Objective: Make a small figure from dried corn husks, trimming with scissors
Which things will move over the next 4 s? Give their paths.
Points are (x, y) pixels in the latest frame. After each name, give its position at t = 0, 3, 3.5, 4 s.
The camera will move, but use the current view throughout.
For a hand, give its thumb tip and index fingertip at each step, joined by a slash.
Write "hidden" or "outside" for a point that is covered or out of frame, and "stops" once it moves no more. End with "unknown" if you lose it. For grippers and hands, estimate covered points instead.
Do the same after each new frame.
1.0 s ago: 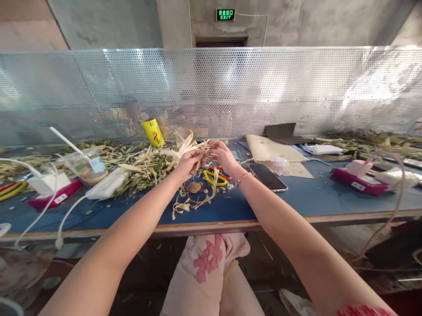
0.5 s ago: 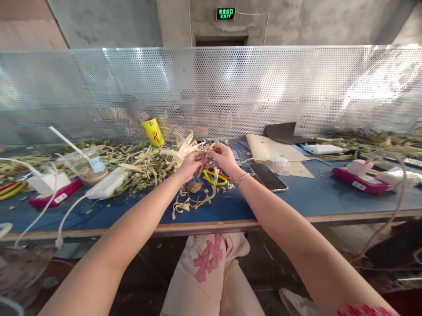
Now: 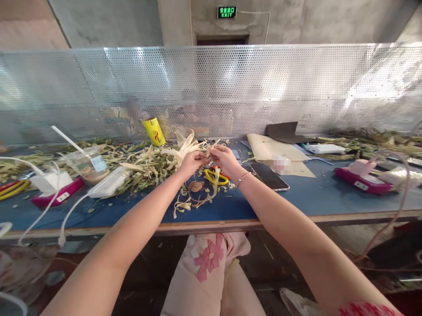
small corn husk figure piece: (208, 154) hidden (196, 153) hidden
right hand: (208, 148)/(212, 151) (221, 175)/(224, 177) (213, 164)/(215, 167) (212, 176)/(216, 167)

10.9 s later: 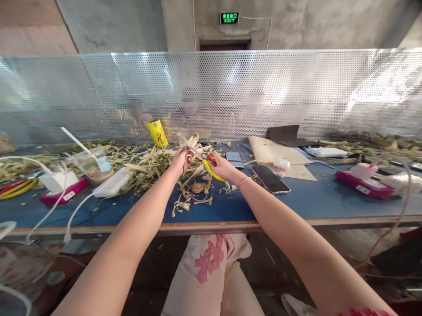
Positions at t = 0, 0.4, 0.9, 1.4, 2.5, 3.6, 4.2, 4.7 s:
left hand: (191, 146)/(189, 150) (191, 147)/(189, 150) (189, 149)/(189, 150) (192, 147)/(191, 149) (181, 147)/(177, 146) (183, 150)/(178, 148) stops

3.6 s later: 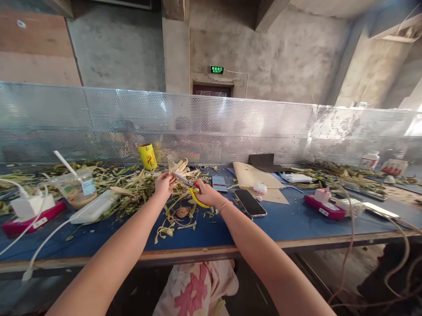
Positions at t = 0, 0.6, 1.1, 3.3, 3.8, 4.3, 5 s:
red and yellow handled scissors: (192, 187) (192, 187) (192, 187) (192, 187) (199, 183) (196, 197) (197, 199)
small corn husk figure piece: (171, 176) (171, 176) (172, 176) (176, 175) (175, 175) (182, 175) (196, 182)
left hand: (173, 174)/(168, 173) (174, 175)/(171, 173) (174, 174)/(171, 172) (177, 174)/(174, 172) (177, 174)/(175, 172) (186, 177)/(183, 173) (198, 186)/(194, 180)
right hand: (194, 193)/(193, 186) (194, 192)/(192, 186) (194, 191)/(193, 186) (190, 190)/(195, 188) (195, 186)/(201, 182) (194, 191)/(196, 189) (198, 183)/(197, 185)

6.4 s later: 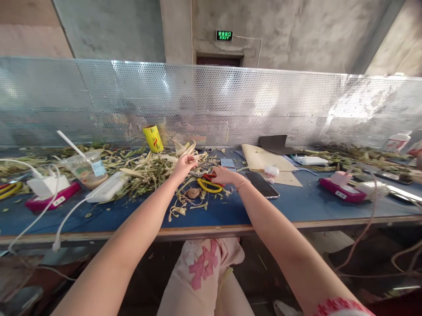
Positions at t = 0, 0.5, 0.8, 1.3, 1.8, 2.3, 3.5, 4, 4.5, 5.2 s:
red and yellow handled scissors: (206, 180) (205, 180) (205, 179) (205, 181) (214, 166) (206, 159) (207, 162) stops
small corn husk figure piece: (196, 159) (193, 157) (186, 157) (184, 157) stops
left hand: (198, 162)/(194, 160) (195, 160)/(193, 160) (193, 159)/(186, 153) (187, 154)/(182, 154) (181, 151)/(180, 153) (184, 154)/(183, 156) stops
right hand: (212, 181)/(212, 178) (207, 184)/(209, 180) (204, 185)/(209, 181) (204, 186)/(211, 184) (211, 171)/(215, 174) (204, 165)/(211, 162) (206, 167)/(211, 161) stops

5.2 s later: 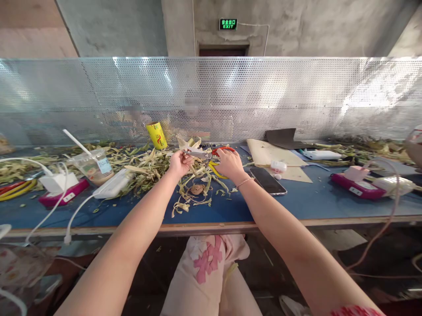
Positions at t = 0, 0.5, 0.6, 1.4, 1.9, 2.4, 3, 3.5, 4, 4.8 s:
red and yellow handled scissors: (211, 158) (211, 156) (211, 157) (215, 167) (215, 172) stops
small corn husk figure piece: (185, 154) (186, 154) (185, 154) (190, 155) (207, 154) stops
left hand: (186, 150)/(183, 153) (186, 151)/(183, 154) (186, 151)/(183, 154) (188, 152)/(190, 150) (207, 158)/(207, 154) (208, 158)/(205, 155) stops
right hand: (211, 162)/(216, 155) (213, 162)/(216, 155) (214, 161)/(216, 155) (217, 166)/(217, 162) (208, 160)/(206, 159) (209, 159)/(209, 161) (208, 158)/(209, 161) (210, 160)/(209, 161) (210, 160)/(209, 161) (210, 158)/(208, 157)

